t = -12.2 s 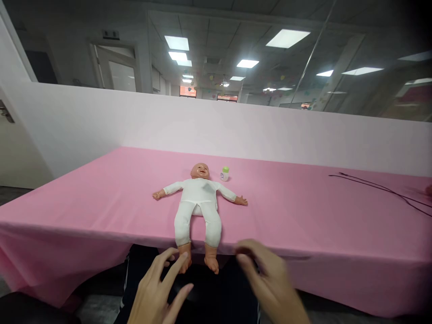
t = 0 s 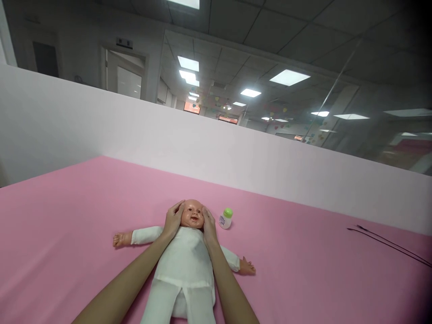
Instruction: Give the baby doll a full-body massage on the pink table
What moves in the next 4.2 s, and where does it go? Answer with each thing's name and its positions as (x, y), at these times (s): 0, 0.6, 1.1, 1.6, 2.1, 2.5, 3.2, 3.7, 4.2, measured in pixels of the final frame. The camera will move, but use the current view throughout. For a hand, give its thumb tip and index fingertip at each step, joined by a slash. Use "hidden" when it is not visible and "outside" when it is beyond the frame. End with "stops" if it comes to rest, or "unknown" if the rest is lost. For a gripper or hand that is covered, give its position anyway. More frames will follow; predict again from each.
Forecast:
left hand: (185, 203)/(186, 200) (188, 224)/(184, 209) (187, 223)/(184, 210) (185, 222)/(184, 209) (161, 233)/(168, 228) (129, 246)/(132, 242) (168, 225)/(168, 215) (171, 237)/(184, 230) (160, 220)/(161, 219)
right hand: (203, 208)/(200, 205) (195, 224)/(203, 212) (197, 224)/(204, 212) (198, 223)/(204, 212) (209, 239)/(205, 244) (249, 294)/(249, 282) (228, 231)/(224, 228) (211, 253)/(203, 240) (228, 238)/(227, 233)

